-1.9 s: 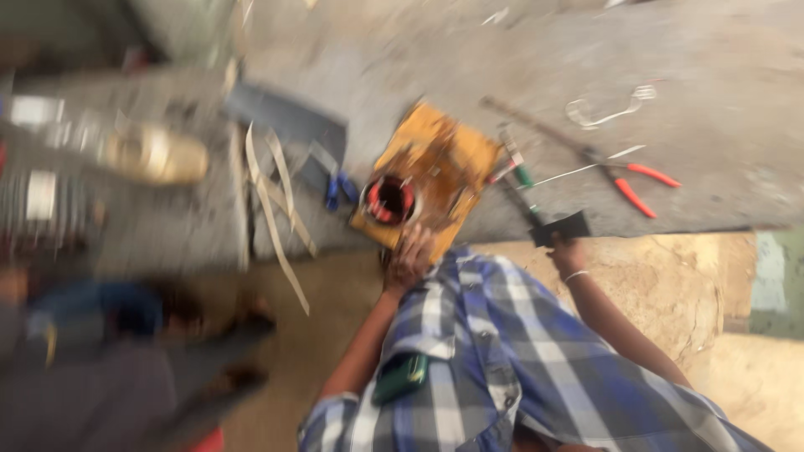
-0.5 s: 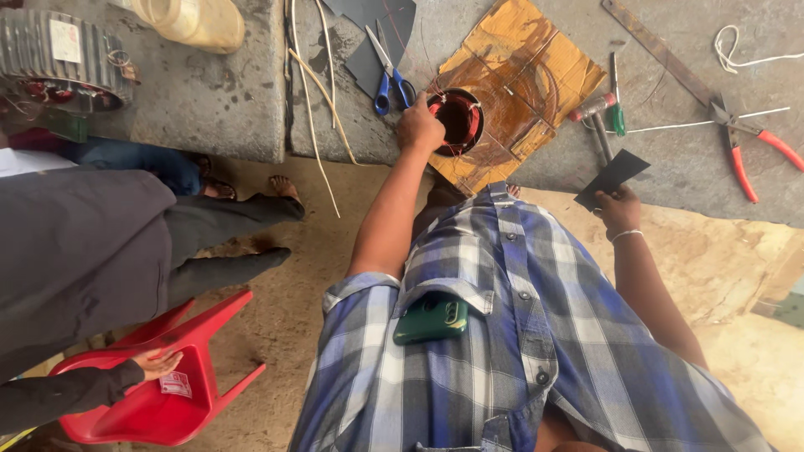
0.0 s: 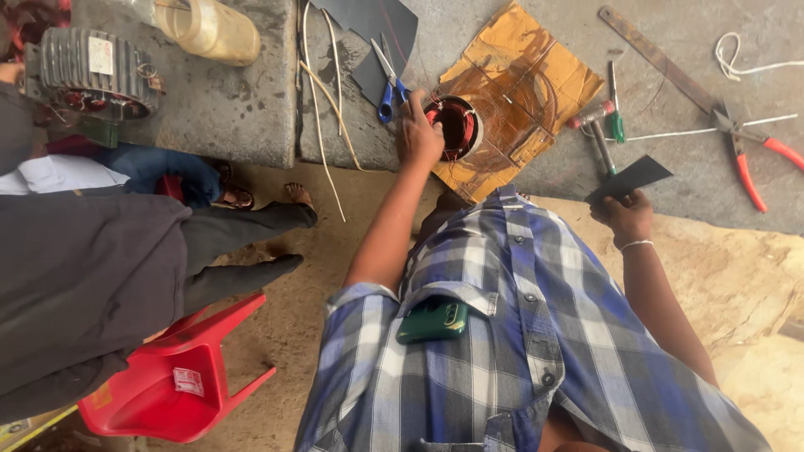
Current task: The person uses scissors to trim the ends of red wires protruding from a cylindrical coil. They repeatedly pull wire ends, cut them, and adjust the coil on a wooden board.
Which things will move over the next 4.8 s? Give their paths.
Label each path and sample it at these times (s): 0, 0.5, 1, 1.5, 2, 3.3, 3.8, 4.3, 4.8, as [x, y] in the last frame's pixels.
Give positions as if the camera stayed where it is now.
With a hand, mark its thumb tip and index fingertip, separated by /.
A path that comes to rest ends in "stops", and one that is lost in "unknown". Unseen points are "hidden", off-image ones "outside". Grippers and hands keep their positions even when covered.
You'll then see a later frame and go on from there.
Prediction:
small black insulation paper piece: [628, 180] [537, 94] [475, 101] [498, 104] [489, 103] [455, 110] [437, 108] [435, 119] [426, 120]
left hand: [440, 122]/[420, 88] [454, 131]/[456, 98] [445, 138]/[430, 120] [446, 144]/[432, 126] [449, 149]/[434, 132] [455, 132]/[439, 113] [450, 134]/[430, 119] [450, 143]/[427, 122] [428, 138]/[418, 133]
right hand: [600, 187]/[607, 174] [534, 106]/[533, 97] [469, 100]/[479, 103] [499, 107]/[488, 104] [496, 106]/[491, 99] [462, 95]/[454, 101] [441, 101]/[441, 101] [440, 106]/[444, 109] [434, 108]/[433, 109]

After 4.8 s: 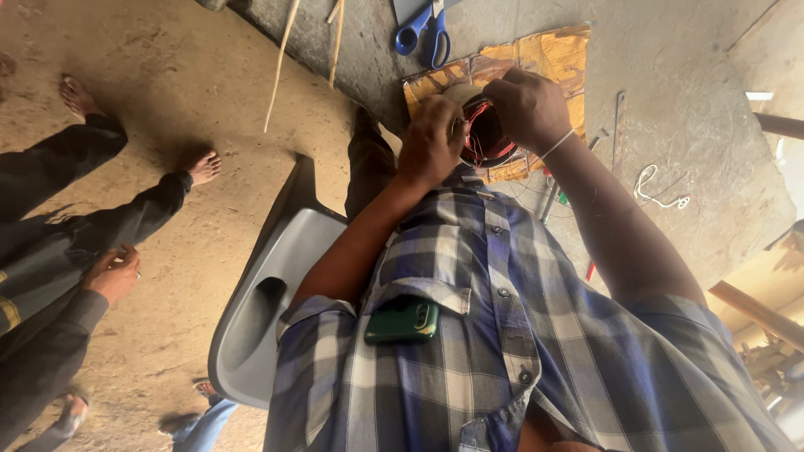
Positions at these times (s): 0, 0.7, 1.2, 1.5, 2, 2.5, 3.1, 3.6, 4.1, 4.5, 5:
cylindrical motor stator with red wire coils: [484, 128] [488, 128] [484, 130] [486, 128] [481, 125] [471, 123] [462, 117] [462, 118] [463, 117] [454, 114] [474, 117]
left hand: [464, 123]/[457, 110] [478, 154]/[458, 110] [460, 128]/[449, 98] [469, 114]/[473, 86] [474, 88]/[473, 91] [456, 87]/[453, 92] [449, 88]/[446, 87] [443, 105]/[453, 68] [431, 97]/[441, 83] [428, 89]/[436, 81] [461, 74]/[475, 59]
right hand: [490, 94]/[488, 95] [492, 95]/[489, 98] [482, 94]/[481, 96] [486, 99]/[496, 93] [497, 100]/[503, 102] [490, 103]/[486, 98] [484, 101]/[485, 96] [535, 117]/[539, 96] [527, 193]/[534, 180] [537, 185]/[543, 172] [538, 189]/[546, 176]

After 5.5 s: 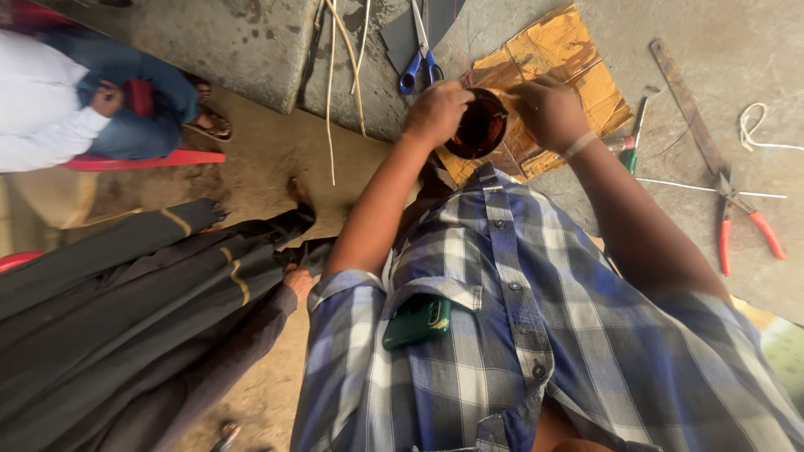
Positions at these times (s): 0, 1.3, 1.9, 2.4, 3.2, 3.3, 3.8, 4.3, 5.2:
cylindrical motor stator with red wire coils: [475, 123] [491, 131] [485, 124] [477, 124] [489, 129] [491, 131] [480, 127] [472, 127] [467, 126]
left hand: [466, 97]/[475, 95] [498, 101]/[498, 105] [472, 93]/[479, 75] [463, 101]/[480, 73] [489, 113]/[485, 79] [494, 121]/[483, 84] [470, 101]/[469, 91] [448, 106]/[449, 109] [450, 108]/[447, 81]
right hand: [515, 101]/[512, 93] [510, 112]/[496, 100] [481, 106]/[482, 64] [478, 105]/[482, 81] [555, 238]/[566, 235] [559, 232]/[569, 230] [549, 123]/[554, 101] [462, 102]/[452, 102] [458, 96]/[458, 83]

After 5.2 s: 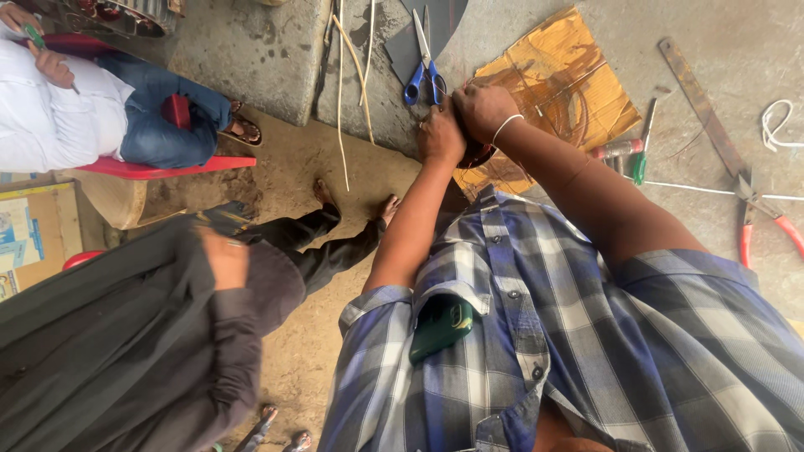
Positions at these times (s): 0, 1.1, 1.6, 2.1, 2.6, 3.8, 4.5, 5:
cylindrical motor stator with red wire coils: [469, 136] [475, 133] [475, 133] [478, 139] [478, 144] [491, 130] [489, 131] [489, 124]
left hand: [450, 119]/[448, 93] [470, 116]/[469, 89] [471, 115]/[476, 90] [484, 126]/[490, 89] [481, 133]/[498, 96] [473, 125]/[469, 109] [467, 117]/[456, 104] [474, 98]/[468, 86]
right hand: [457, 107]/[458, 94] [573, 138]/[584, 110] [547, 129]/[560, 98] [484, 119]/[494, 97] [480, 117]/[491, 93] [471, 123]/[461, 105] [466, 108]/[463, 102] [525, 104]/[532, 77]

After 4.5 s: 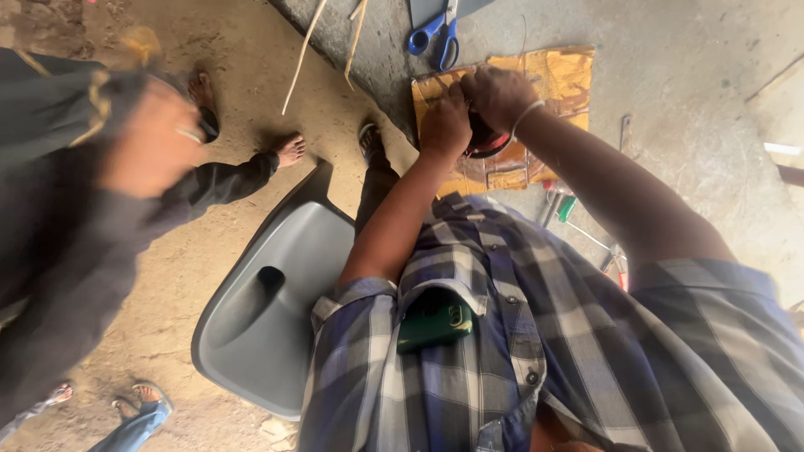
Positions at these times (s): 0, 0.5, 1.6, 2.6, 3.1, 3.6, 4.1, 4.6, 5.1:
blue-handled scissors: [446, 21] [446, 21] [446, 21] [446, 21] [446, 21] [451, 22] [439, 33] [439, 17] [728, 63]
left hand: [462, 102]/[456, 82] [478, 87]/[476, 71] [460, 160]/[465, 150] [439, 141]/[467, 118] [447, 135]/[427, 88] [439, 56]/[424, 29] [446, 53]/[438, 33] [444, 40]/[441, 6] [691, 94]/[741, 10]
right hand: [471, 93]/[470, 85] [528, 120]/[544, 99] [479, 176]/[476, 164] [549, 231]/[574, 226] [551, 193]/[555, 184] [568, 207]/[575, 197] [579, 213]/[592, 202] [484, 102]/[488, 65] [650, 93]/[697, 49]

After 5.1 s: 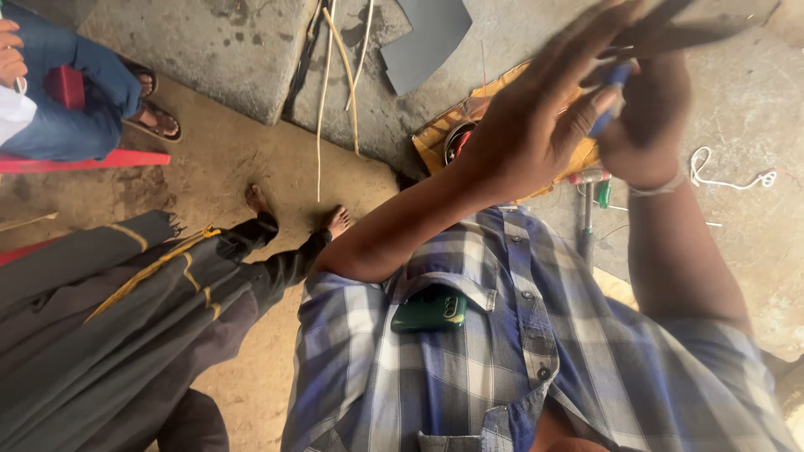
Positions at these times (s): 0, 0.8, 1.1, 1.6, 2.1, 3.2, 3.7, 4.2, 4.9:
cylindrical motor stator with red wire coils: [461, 143] [461, 143] [481, 147] [481, 156] stops
blue-handled scissors: [632, 53] [584, 172] [549, 194] [547, 199] [532, 193] [523, 174] [546, 183] [543, 178] [546, 168]
left hand: [604, 94]/[607, 21] [490, 105]/[493, 98] [510, 189]/[503, 183] [512, 158]/[507, 157] [526, 145]/[513, 150] [521, 136]/[513, 143] [490, 129]/[484, 135] [500, 133]/[495, 139] [487, 128]/[491, 132]
right hand: [582, 96]/[609, 45] [592, 205]/[601, 175] [544, 225]/[563, 207] [541, 231]/[560, 211] [529, 227]/[545, 203] [524, 201]/[536, 187] [551, 215]/[564, 194] [549, 207]/[564, 192] [555, 193]/[571, 179]

